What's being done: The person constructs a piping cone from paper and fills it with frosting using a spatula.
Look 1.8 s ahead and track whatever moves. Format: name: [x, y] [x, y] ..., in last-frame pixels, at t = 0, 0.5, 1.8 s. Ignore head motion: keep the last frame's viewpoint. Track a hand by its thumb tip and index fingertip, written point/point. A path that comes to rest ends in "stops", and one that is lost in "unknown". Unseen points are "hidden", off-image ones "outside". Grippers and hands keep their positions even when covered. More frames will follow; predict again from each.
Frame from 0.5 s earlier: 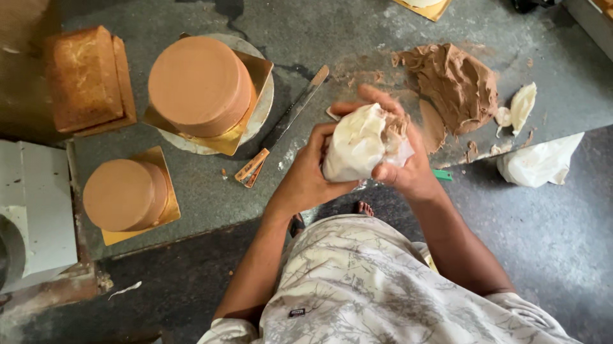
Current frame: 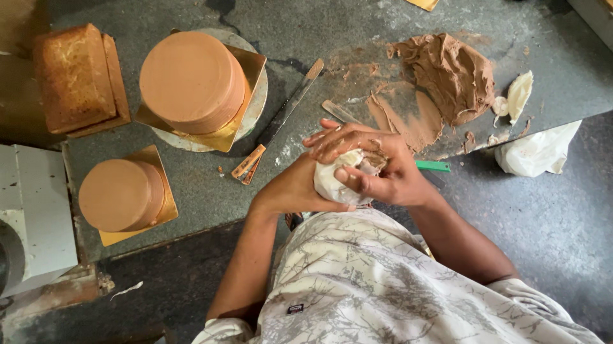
white paper piping cone filled with chocolate frosting: [347, 176] [352, 174] [274, 229]
left hand: [350, 214]/[355, 149] [362, 216]/[367, 138] [291, 162]/[297, 162]
right hand: [340, 177]/[326, 162] [346, 150]/[345, 161] [290, 243]/[260, 193]

